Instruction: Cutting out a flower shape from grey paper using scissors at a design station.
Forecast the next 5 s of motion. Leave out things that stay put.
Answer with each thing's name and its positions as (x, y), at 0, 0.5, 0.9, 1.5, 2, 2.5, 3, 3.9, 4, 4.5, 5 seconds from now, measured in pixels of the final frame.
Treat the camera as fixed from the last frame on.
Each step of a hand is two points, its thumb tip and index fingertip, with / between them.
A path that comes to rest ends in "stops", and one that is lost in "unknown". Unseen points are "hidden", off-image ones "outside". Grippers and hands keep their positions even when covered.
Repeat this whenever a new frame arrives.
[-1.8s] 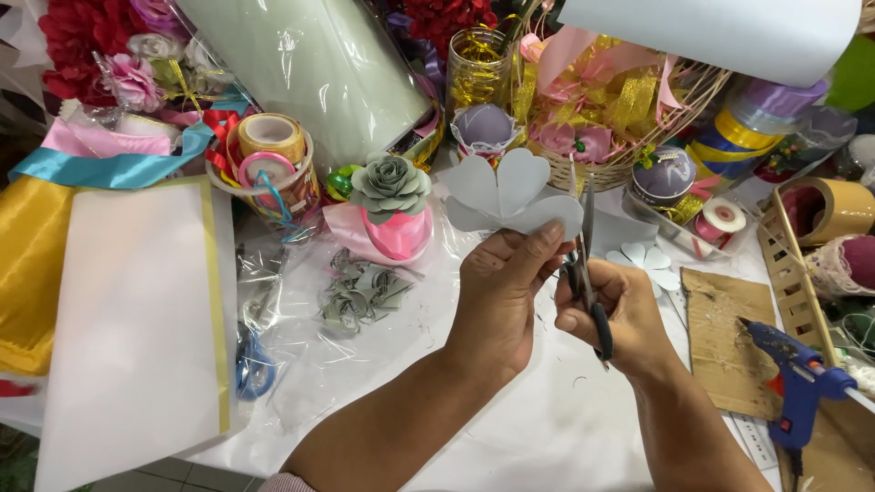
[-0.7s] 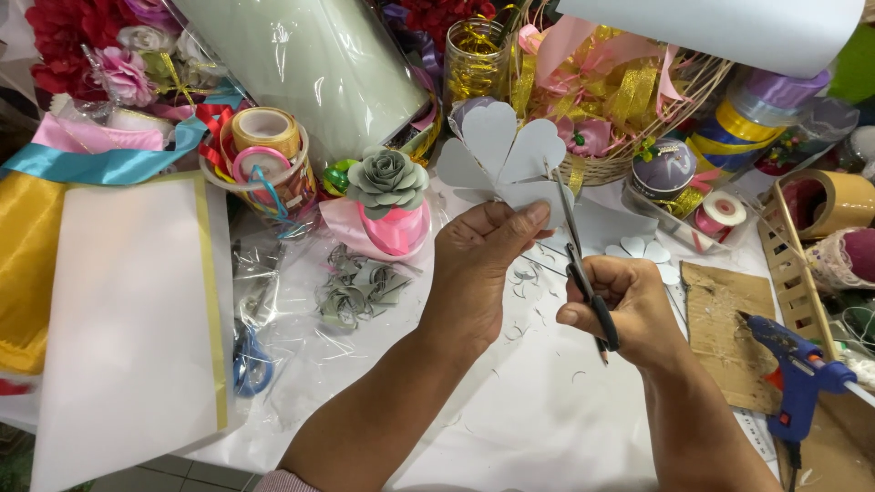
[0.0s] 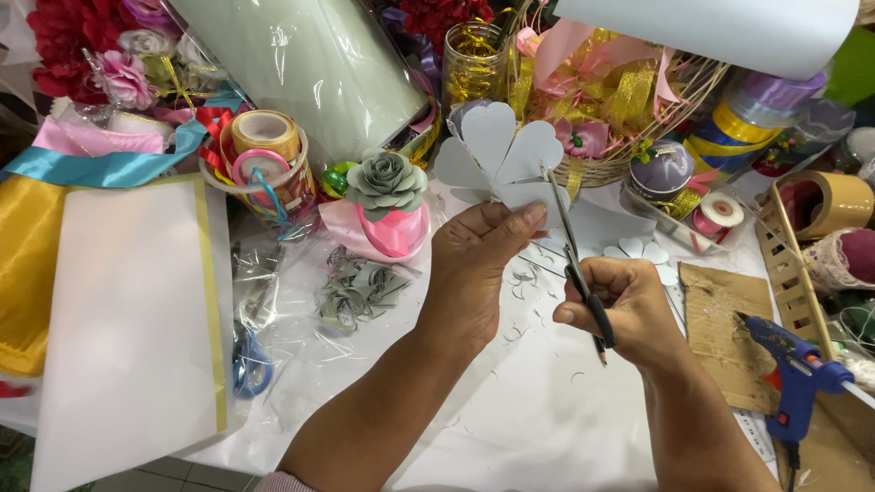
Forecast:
black-handled scissors: (573, 257) (592, 261) (616, 247) (826, 245) (813, 245) (618, 237) (708, 226) (693, 214) (687, 213) (652, 255) (725, 215)
grey paper flower cutout: (498, 171) (498, 191) (396, 292) (409, 308) (419, 300) (527, 294) (577, 268) (582, 243) (572, 250) (573, 299) (588, 235)
left hand: (542, 210)/(531, 220) (558, 217)/(550, 197) (604, 318)/(616, 279) (417, 276)/(438, 253) (418, 257)/(460, 226) (549, 230)/(560, 134) (560, 281)/(569, 207) (587, 261)/(581, 192) (589, 282)/(589, 223) (584, 311)/(586, 195) (592, 235)/(554, 167)
right hand: (550, 311)/(569, 311) (588, 340)/(557, 313) (603, 305)/(595, 299) (853, 273)/(782, 258) (750, 262)/(732, 260) (558, 277)/(580, 276) (623, 261)/(645, 257) (606, 250)/(628, 241) (605, 257)/(623, 248) (611, 298)/(630, 293) (630, 249)/(650, 240)

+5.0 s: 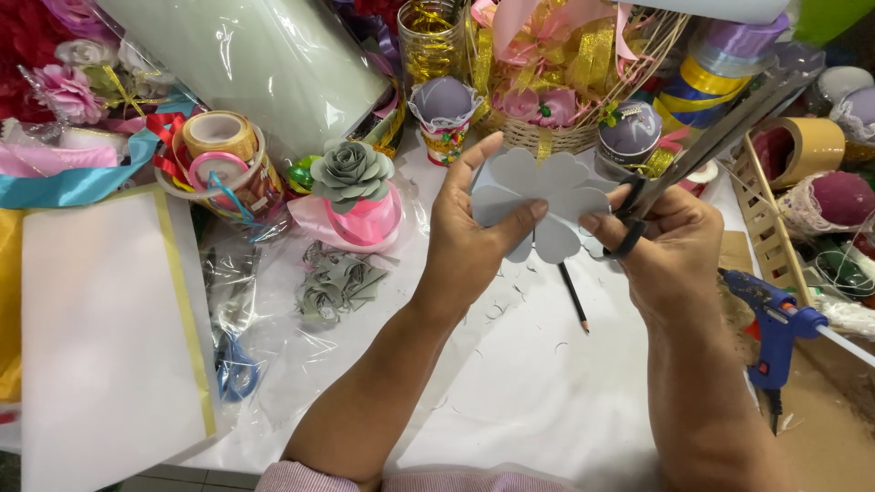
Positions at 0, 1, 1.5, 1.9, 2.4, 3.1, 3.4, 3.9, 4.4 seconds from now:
black-handled scissors: (677, 171) (552, 195) (548, 194) (548, 200) (545, 227) (537, 246) (540, 252) (540, 260) (540, 264)
grey paper flower cutout: (543, 205) (513, 237) (512, 243) (505, 245) (490, 253) (459, 274) (458, 279) (461, 288) (462, 291)
left hand: (542, 205)/(502, 139) (515, 196)/(460, 111) (518, 198)/(457, 108) (514, 203)/(453, 107) (505, 211)/(452, 106) (489, 236)/(465, 117) (487, 247)/(478, 128) (490, 257)/(494, 145) (493, 263)/(499, 148)
right hand: (587, 215)/(607, 203) (534, 271)/(549, 263) (546, 277)/(555, 269) (532, 278)/(558, 274) (536, 290)/(558, 280) (546, 306)/(581, 293) (555, 313)/(597, 297) (554, 318)/(587, 299) (558, 323)/(586, 302)

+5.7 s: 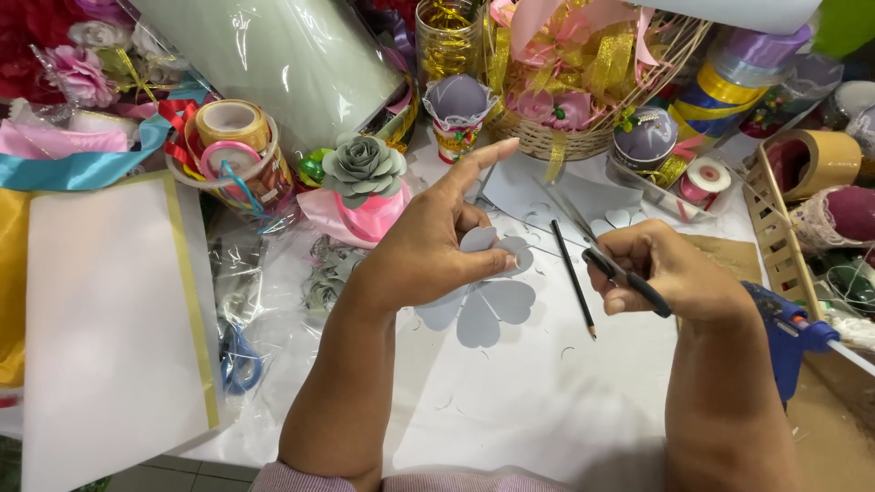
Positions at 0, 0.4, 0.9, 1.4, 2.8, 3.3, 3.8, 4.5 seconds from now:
black-handled scissors: (597, 249) (631, 216) (670, 192) (626, 206) (722, 195) (627, 205) (634, 170) (674, 163)
grey paper flower cutout: (479, 287) (497, 295) (506, 281) (517, 285) (577, 192) (528, 210) (545, 196) (556, 208)
left hand: (513, 259)/(519, 146) (529, 275)/(544, 161) (533, 256)/(534, 151) (540, 258)/(543, 150) (523, 174)/(526, 180) (524, 196)/(484, 141) (541, 191)/(484, 110) (558, 213)/(498, 115)
right hand: (604, 309)/(615, 293) (555, 262)/(562, 256) (593, 234)/(613, 229) (555, 250)/(572, 241) (617, 199)/(633, 197) (548, 245)/(568, 220) (570, 214)/(590, 203) (590, 206)/(613, 194)

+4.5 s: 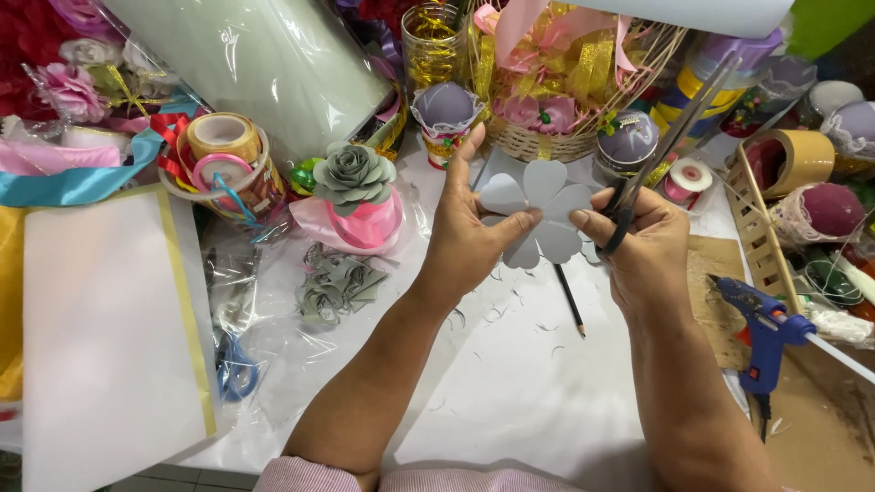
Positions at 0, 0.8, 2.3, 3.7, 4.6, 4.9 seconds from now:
black-handled scissors: (649, 167) (683, 166) (649, 191) (528, 380) stops
grey paper flower cutout: (539, 212) (514, 185) (493, 165) hidden hidden hidden
pale paper flower template: (604, 243) (604, 243) (604, 243) (562, 254) (568, 282) (568, 285)
black pencil: (566, 291) (566, 291) (566, 291) (566, 291) (671, 211) (662, 246)
left hand: (540, 218)/(480, 124) (476, 185)/(420, 105) (499, 180)/(490, 162) (534, 248)/(531, 211) (554, 310)/(563, 285) (554, 309)/(567, 282)
right hand: (572, 209)/(594, 197) (603, 201)/(621, 193) (647, 229)/(648, 222) (572, 312)/(591, 292) (616, 239)/(618, 245) (602, 251)/(600, 255)

